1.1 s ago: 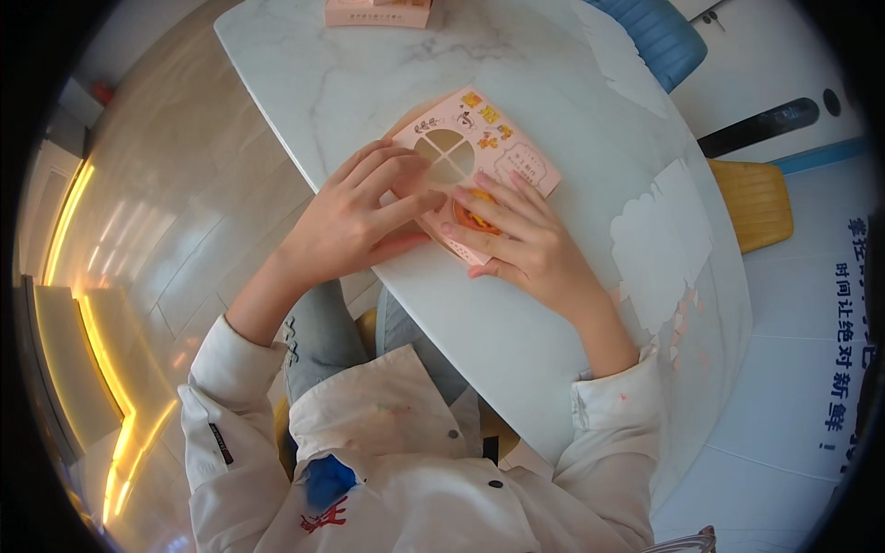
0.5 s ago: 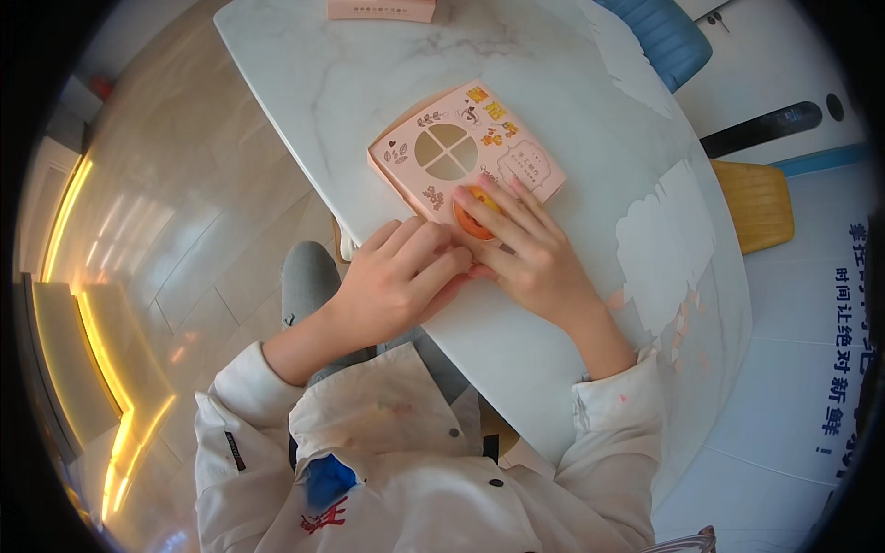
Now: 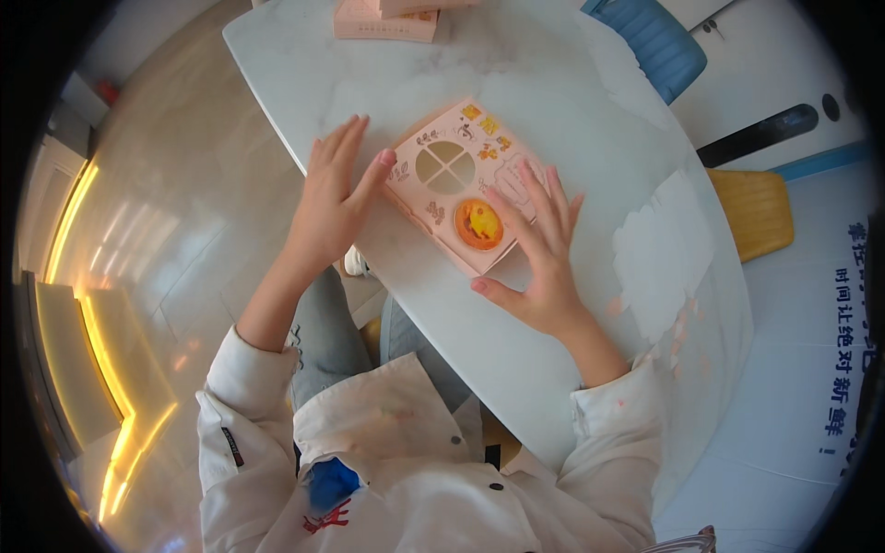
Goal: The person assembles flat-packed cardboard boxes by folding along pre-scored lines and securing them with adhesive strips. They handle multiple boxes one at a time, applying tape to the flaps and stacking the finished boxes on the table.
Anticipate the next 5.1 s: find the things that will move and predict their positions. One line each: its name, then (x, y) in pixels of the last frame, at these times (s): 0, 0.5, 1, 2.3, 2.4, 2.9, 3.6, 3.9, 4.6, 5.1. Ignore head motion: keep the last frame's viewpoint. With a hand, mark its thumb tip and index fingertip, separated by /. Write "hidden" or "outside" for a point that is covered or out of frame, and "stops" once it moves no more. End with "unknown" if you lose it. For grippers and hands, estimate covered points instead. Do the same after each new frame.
pink printed pastry box: (462, 182) outside outside outside stops
flat white die-cut box blank: (664, 257) (664, 257) hidden (553, 212) (543, 201) (510, 206) (504, 197) (524, 215) (534, 204) (528, 192)
small white cardboard cutout: hidden hidden hidden hidden hidden hidden hidden (578, 314) (585, 302) (564, 302)
left hand: (397, 165)/(376, 123) (278, 43)/(288, 17) outside (481, 335)/(502, 266) (475, 337)/(490, 259) (428, 350)/(461, 301) (435, 306)/(426, 313) (462, 342)/(450, 344) (456, 253)/(477, 242) (485, 282)/(505, 270)
right hand: (470, 275)/(486, 197) (528, 400)/(543, 323) (623, 388)/(615, 360) (570, 331)/(575, 297) (545, 356)/(554, 312) (598, 369)/(633, 330) (607, 339)/(626, 309) (592, 315)/(581, 296) (585, 302)/(576, 289) (566, 299)/(560, 295)

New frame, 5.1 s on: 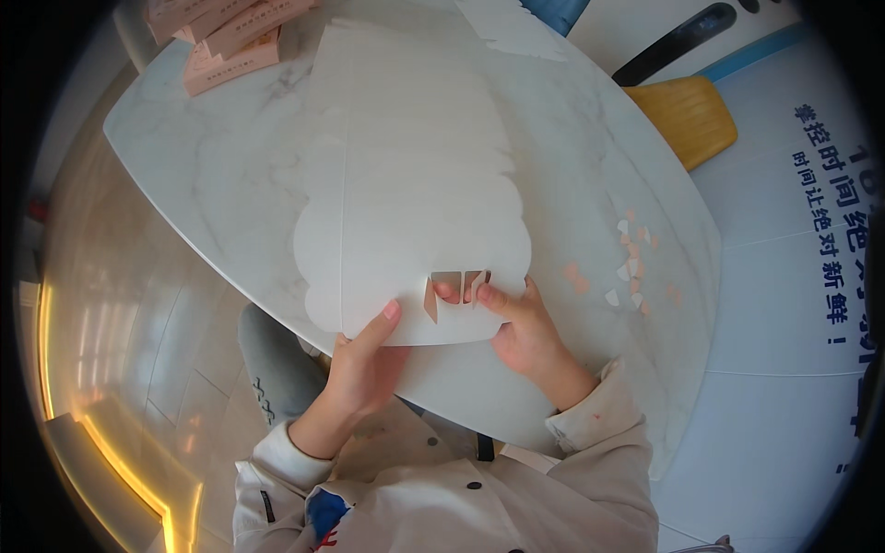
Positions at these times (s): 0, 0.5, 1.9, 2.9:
flat white die-cut box blank: (412, 180) (420, 197) (406, 195) (424, 223)
small white cardboard cutout: (477, 286) (452, 385) stops
left hand: (381, 298)/(403, 274) (389, 296)/(401, 267) (388, 288)/(407, 252) (368, 343)/(398, 295)
right hand: (478, 283)/(473, 279) (492, 262)/(467, 251) (464, 453)/(457, 394) (484, 284)/(469, 257)

